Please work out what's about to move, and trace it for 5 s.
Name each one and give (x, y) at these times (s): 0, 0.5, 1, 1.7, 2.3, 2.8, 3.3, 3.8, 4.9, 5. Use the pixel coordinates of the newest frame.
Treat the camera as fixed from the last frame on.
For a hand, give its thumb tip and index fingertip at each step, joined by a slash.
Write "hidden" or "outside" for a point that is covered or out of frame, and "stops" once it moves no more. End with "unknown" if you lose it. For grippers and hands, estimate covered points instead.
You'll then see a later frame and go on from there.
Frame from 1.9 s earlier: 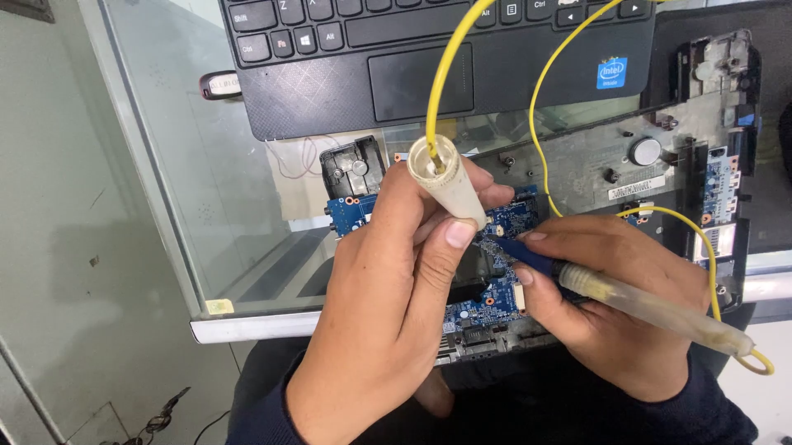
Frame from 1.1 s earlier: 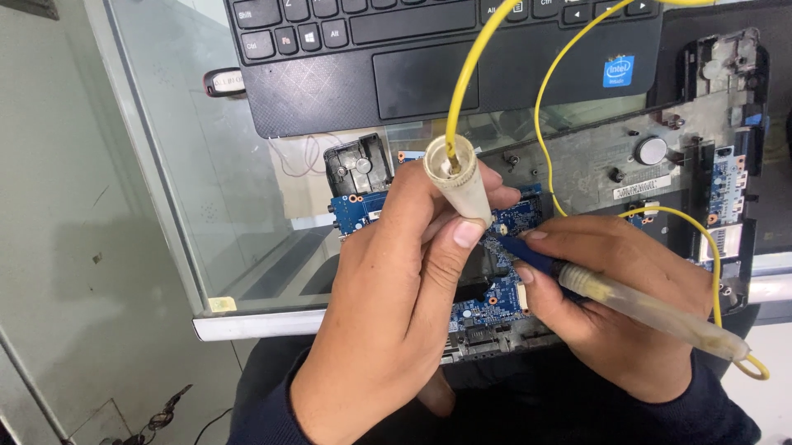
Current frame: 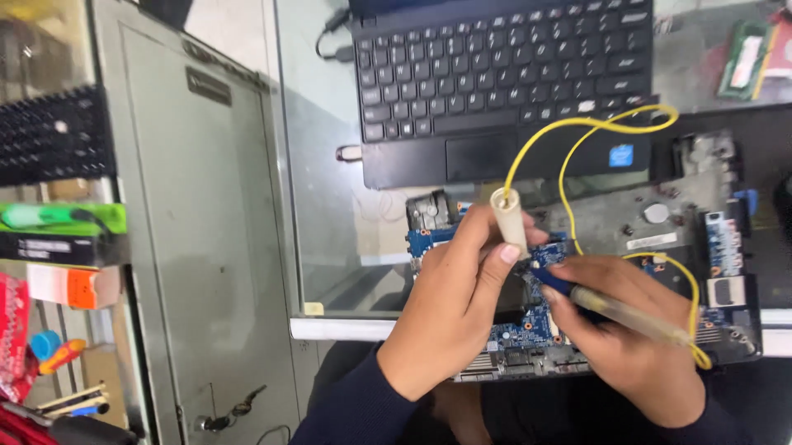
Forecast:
white test probe with yellow wire: (511, 222) (506, 218) (524, 216) (544, 225) (545, 224) (543, 222) (544, 223) (544, 223) (513, 265) (518, 265)
blue and clear LED test probe: (606, 307) (673, 296) (685, 284) (666, 288) (662, 289) (663, 286) (663, 287) (664, 284) (608, 367) (606, 366)
left hand: (508, 241)/(528, 234) (515, 236)/(527, 222) (535, 233)/(543, 217) (544, 242)/(556, 228) (545, 244)/(558, 222) (541, 243)/(556, 227) (542, 243)/(557, 223) (543, 244)/(556, 230) (498, 291)/(517, 278) (501, 291)/(517, 277)
right hand: (548, 291)/(556, 274) (594, 281)/(605, 267) (596, 267)/(613, 263) (581, 277)/(595, 265) (580, 276)/(591, 264) (581, 273)/(595, 263) (580, 274)/(595, 263) (581, 272)/(594, 263) (533, 350)/(542, 334) (530, 351)/(541, 331)

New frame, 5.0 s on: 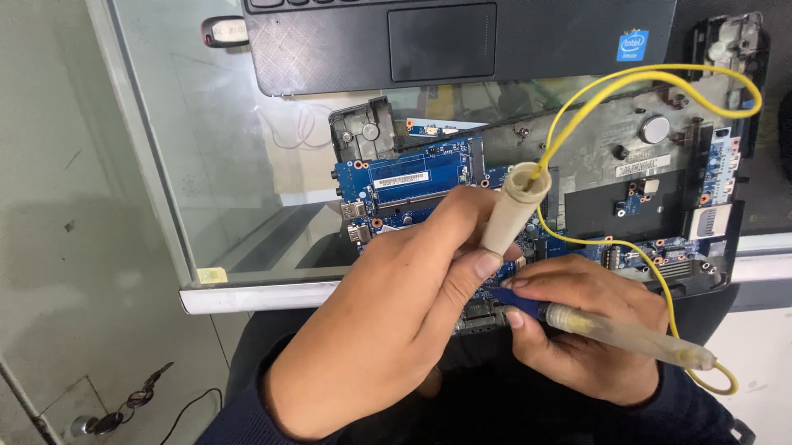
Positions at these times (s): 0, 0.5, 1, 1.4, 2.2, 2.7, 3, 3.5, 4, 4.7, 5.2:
left hand: (488, 258)/(506, 233) (494, 251)/(514, 225) (496, 251)/(520, 225) (497, 254)/(519, 229) (495, 251)/(515, 223) (491, 256)/(515, 226) stops

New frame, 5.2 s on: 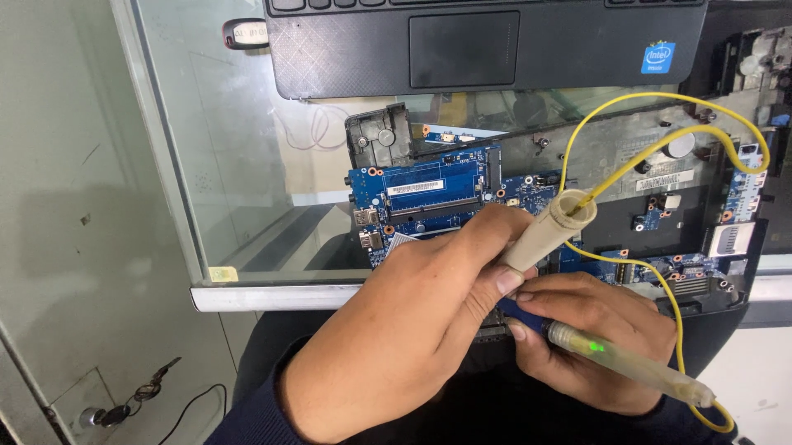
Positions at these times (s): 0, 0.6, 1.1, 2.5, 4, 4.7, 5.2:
white test probe with yellow wire: (544, 234) (545, 234) (543, 234) (546, 237) (543, 240) (486, 181) outside
blue and clear LED test probe: (600, 350) (600, 350) (601, 352) (598, 353) (600, 347) (665, 358) outside
left hand: (514, 271)/(537, 244) (510, 271)/(536, 242) (510, 272)/(537, 241) (512, 273)/(538, 244) (509, 274)/(544, 240) (465, 316)/(480, 197) outside
right hand: (510, 322)/(524, 302) (508, 323)/(524, 304) (510, 326)/(527, 306) (511, 326)/(523, 305) (509, 324)/(524, 302) (575, 366)/(568, 329) outside

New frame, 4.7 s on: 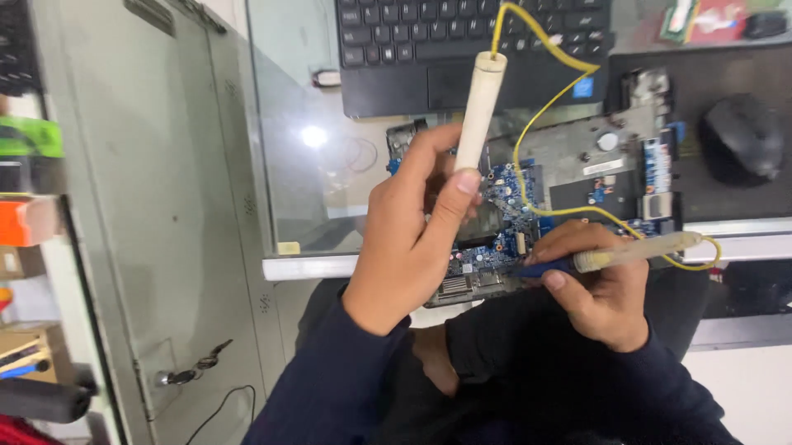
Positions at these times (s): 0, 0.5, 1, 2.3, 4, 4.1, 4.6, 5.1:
white test probe with yellow wire: (478, 117) (765, 343) outside outside (667, 175) (671, 213) (683, 232) (660, 221)
blue and clear LED test probe: (604, 257) outside outside outside (707, 223) (711, 216) (709, 180) (707, 203)
left hand: (472, 176)/(476, 136) (689, 365)/(731, 311) (680, 432)/(689, 412) (742, 381)/(715, 385) (743, 184)/(746, 144) (734, 190)/(725, 158) (781, 250)/(771, 218) (724, 234)/(725, 192)
right hand: (548, 270)/(544, 254) (754, 340)/(658, 272) outside outside (678, 189)/(686, 173) (678, 206)/(694, 187) (717, 235)/(740, 217) (765, 306)/(758, 275)

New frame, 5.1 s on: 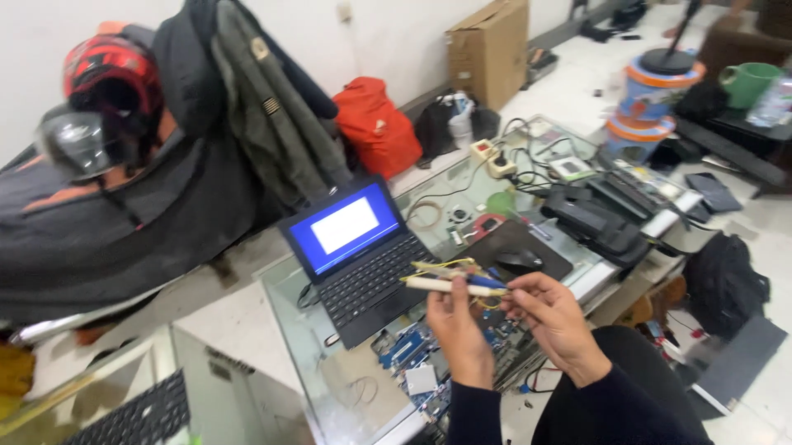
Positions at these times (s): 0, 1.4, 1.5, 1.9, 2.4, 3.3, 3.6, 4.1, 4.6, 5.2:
white test probe with yellow wire: (450, 287) (448, 300) (446, 302) (440, 328) (439, 339) (430, 342) (433, 344) (448, 335) (464, 332) (452, 337)
blue and clear LED test probe: (463, 277) (466, 285) (464, 293) (452, 322) (451, 335) (440, 335) (448, 333) (461, 324) (479, 319) (469, 333)
left hand: (459, 279)/(460, 272) (439, 280)/(441, 272) (438, 277)/(437, 269) (424, 292)/(416, 289) (410, 306)/(406, 298) (392, 311)/(390, 311) (396, 316)/(390, 316) (409, 315)/(410, 302) (434, 305)/(434, 293) (432, 308)/(431, 307)
right hand: (516, 293)/(509, 287) (506, 308)/(504, 301) (501, 317)/(502, 310) (489, 341)/(489, 336) (499, 351)/(484, 345) (479, 358)/(481, 345) (483, 357)/(485, 349) (501, 333)/(500, 332) (513, 328)/(518, 330) (489, 346)/(494, 348)

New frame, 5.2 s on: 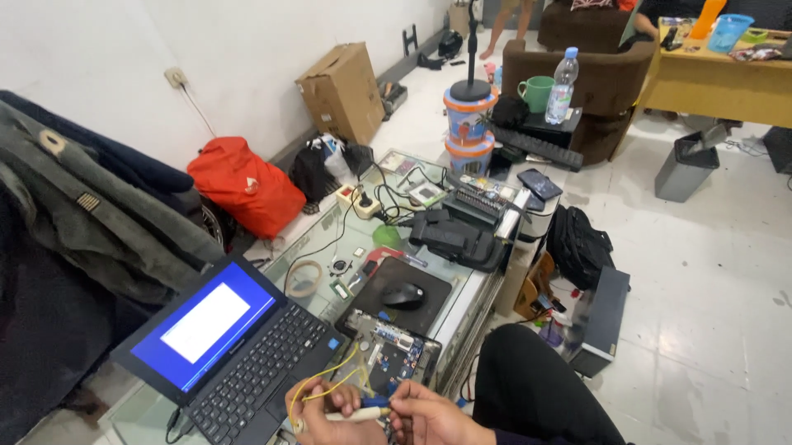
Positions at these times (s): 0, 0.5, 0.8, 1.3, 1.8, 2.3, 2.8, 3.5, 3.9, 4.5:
white test probe with yellow wire: (349, 415) (341, 420) (345, 414) (331, 420) (337, 413) (347, 368) (316, 378) (231, 419) (291, 340) (345, 330)
blue and clear LED test probe: (368, 400) (362, 405) (357, 394) (344, 396) (354, 389) (368, 346) (340, 359) (455, 258) (446, 259) (423, 294)
left hand: (319, 391)/(318, 390) (308, 396)/(306, 389) (322, 391)/(312, 367) (324, 392)/(314, 364) (342, 380)/(332, 350) (379, 358)/(350, 341) (357, 369)/(340, 361) (268, 382)/(245, 380) (319, 340)/(305, 335) (361, 332)/(360, 329)
right hand: (393, 403)/(398, 403) (395, 411)/(393, 407) (398, 399)/(399, 397) (390, 405)/(395, 406) (389, 416)/(395, 418) (400, 370)/(406, 378) (367, 385)/(365, 386) (436, 278)/(432, 270) (437, 281)/(438, 273) (411, 317)/(411, 310)

